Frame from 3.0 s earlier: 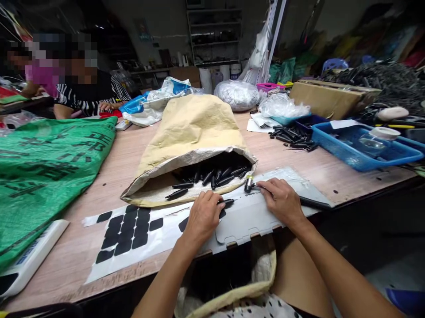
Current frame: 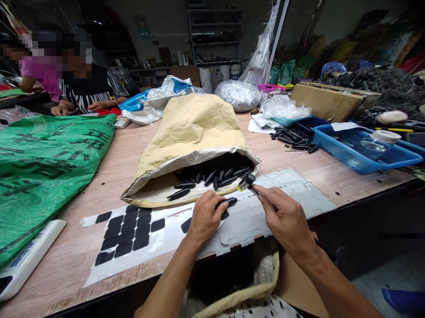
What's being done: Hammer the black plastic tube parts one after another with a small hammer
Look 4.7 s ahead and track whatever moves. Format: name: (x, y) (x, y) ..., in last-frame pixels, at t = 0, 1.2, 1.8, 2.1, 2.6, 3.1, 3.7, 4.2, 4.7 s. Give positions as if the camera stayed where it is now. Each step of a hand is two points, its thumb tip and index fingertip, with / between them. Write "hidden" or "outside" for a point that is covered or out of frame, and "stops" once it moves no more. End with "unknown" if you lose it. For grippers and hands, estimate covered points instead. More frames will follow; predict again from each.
small hammer with black grip: (282, 208) (288, 198) (288, 199) (288, 198) (289, 198) (288, 197) (262, 219) (277, 211) (283, 193)
black plastic tube: (226, 203) (227, 202) (232, 279) hidden hidden hidden hidden hidden hidden
black plastic tube: (179, 194) (179, 194) (179, 194) (179, 194) (187, 193) (222, 205) (218, 206) (222, 206) (222, 202)
left hand: (226, 202)/(228, 202) (227, 203)/(228, 202) (227, 286)/(235, 276) (230, 288)/(235, 279) (193, 195)/(191, 194) (224, 208)/(222, 202) (225, 210)/(222, 206) (224, 208)/(223, 204) (220, 197)/(219, 210)
right hand: (263, 197)/(252, 187) (267, 191)/(262, 187) (267, 191)/(262, 186) (268, 191)/(262, 186) (267, 191)/(262, 187) (268, 191)/(262, 186) (245, 208)/(229, 198) (257, 199)/(247, 188) (264, 189)/(257, 184)

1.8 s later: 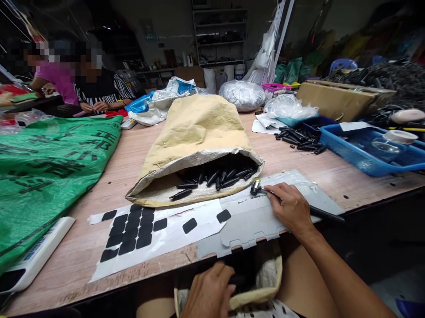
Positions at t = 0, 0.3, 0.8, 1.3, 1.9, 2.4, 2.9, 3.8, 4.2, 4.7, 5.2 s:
small hammer with black grip: (292, 201) (292, 201) (293, 201) (293, 200) (265, 222) (281, 214) (287, 196) stops
black plastic tube: (181, 194) (181, 194) (189, 193) (224, 206) (220, 207) (224, 207) (224, 203) (240, 280) hidden hidden hidden
black plastic tube: (187, 186) (187, 186) (187, 186) (187, 186) (187, 186) (187, 186) (187, 186) (187, 186) (187, 186) (192, 190) (225, 204)
left hand: (228, 288)/(236, 278) (231, 290)/(236, 282) (195, 196)/(194, 194) (226, 209)/(224, 203) (227, 211)/(224, 207) (226, 210)/(225, 205) (222, 198)/(221, 211) (236, 277)/(237, 281) (221, 238)/(222, 242) (194, 193)/(193, 191) (226, 209)/(225, 204)
right hand: (270, 193)/(265, 188) (271, 193)/(265, 188) (271, 193)/(265, 188) (271, 193)/(265, 187) (247, 210)/(231, 199) (260, 201)/(249, 190) (268, 191)/(260, 185) stops

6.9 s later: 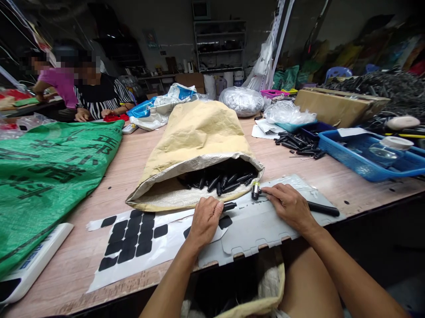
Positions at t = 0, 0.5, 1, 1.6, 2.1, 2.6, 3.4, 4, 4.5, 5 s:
small hammer with black grip: (291, 201) (292, 199) (292, 200) (293, 200) (293, 200) (293, 200) (292, 208) (277, 235) (288, 225) (297, 209)
black plastic tube: (226, 207) (230, 221) hidden hidden hidden hidden hidden hidden hidden hidden
black plastic tube: hidden hidden (185, 185) (185, 185) (199, 199) (193, 195) (229, 213) (226, 215) (229, 213) (230, 210)
left hand: (223, 202)/(219, 217) (228, 218)/(228, 228) (227, 302)/(230, 299) (181, 186)/(185, 182) (202, 202)/(205, 199) (194, 198)/(193, 196) (231, 217)/(231, 213) (230, 218)/(229, 216) (231, 218)/(231, 213) (228, 207)/(227, 218)
right hand: (270, 195)/(262, 189) (269, 195)/(262, 189) (270, 195)/(263, 189) (269, 195)/(263, 189) (270, 195)/(263, 188) (270, 195)/(263, 189) (270, 197)/(260, 188) (251, 220)/(237, 209) (264, 212)/(255, 199) (272, 199)/(265, 193)

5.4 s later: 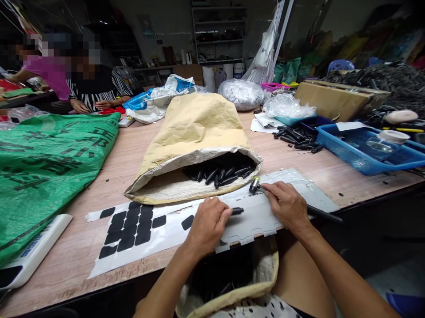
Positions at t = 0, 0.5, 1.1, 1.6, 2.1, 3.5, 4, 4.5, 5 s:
small hammer with black grip: (292, 201) (292, 201) (293, 200) (292, 200) (274, 217) (288, 195) stops
black plastic tube: hidden hidden (206, 172) (225, 205) (225, 205) (226, 203) (247, 274) hidden hidden
right hand: (268, 191)/(262, 185) (268, 192)/(262, 185) (269, 191)/(263, 185) (269, 192)/(263, 186) (250, 206)/(238, 194) (266, 187)/(259, 182) stops

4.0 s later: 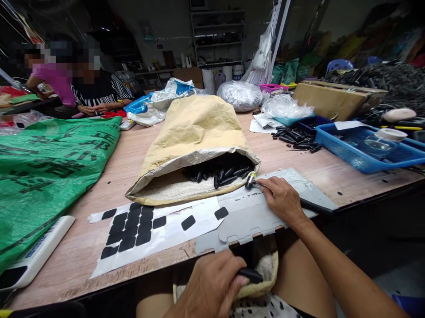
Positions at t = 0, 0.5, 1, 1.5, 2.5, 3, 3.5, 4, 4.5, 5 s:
small hammer with black grip: (287, 194) (287, 195) (286, 194) (286, 194) (270, 224) (288, 194) stops
black plastic tube: (216, 181) (216, 181) (216, 182) (226, 204) (223, 206) (225, 205) (238, 249) hidden hidden hidden
black plastic tube: hidden hidden hidden (186, 179) (186, 179) (186, 179) (186, 179) (187, 180) (192, 179) (222, 202)
left hand: (241, 274)/(246, 269) (209, 193)/(217, 187) (216, 189)/(219, 185) (227, 208)/(227, 204) (226, 209)/(226, 207) (225, 210)/(225, 204) (233, 252)/(237, 243) (189, 179)/(186, 187) (196, 186)/(192, 184) (225, 206)/(223, 201)
right hand: (264, 187)/(258, 182) (264, 187)/(258, 181) (264, 187)/(258, 181) (265, 187)/(258, 181) (251, 207)/(240, 197) (267, 187)/(262, 181) stops

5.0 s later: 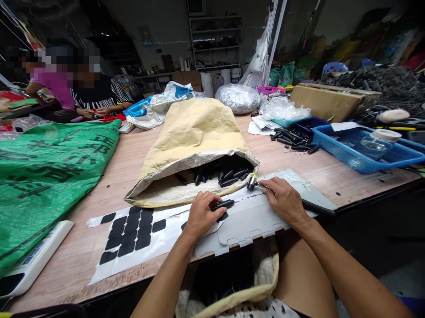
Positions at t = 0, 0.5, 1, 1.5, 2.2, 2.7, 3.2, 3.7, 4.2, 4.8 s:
small hammer with black grip: (288, 195) (264, 220) (272, 222) (276, 212) (280, 205) (286, 201) (283, 197) stops
black plastic tube: (222, 205) (224, 206) (223, 206) (223, 206) (224, 207) (224, 207) (254, 262) hidden hidden hidden
black plastic tube: (181, 179) (181, 179) (181, 179) (181, 179) (181, 179) (181, 179) (181, 179) (181, 179) (185, 183) (224, 206)
left hand: (225, 209)/(223, 204) (226, 211)/(224, 207) (225, 210)/(224, 206) (223, 211)/(224, 206) (225, 209)/(225, 206) (225, 211)/(225, 205) (248, 262)/(252, 259) (222, 255)/(223, 259) (180, 186)/(188, 183) (228, 211)/(228, 202)
right hand: (266, 188)/(259, 183) (244, 209)/(231, 199) (250, 205)/(239, 196) (256, 200)/(247, 189) (259, 194)/(249, 182) (262, 190)/(254, 183) stops

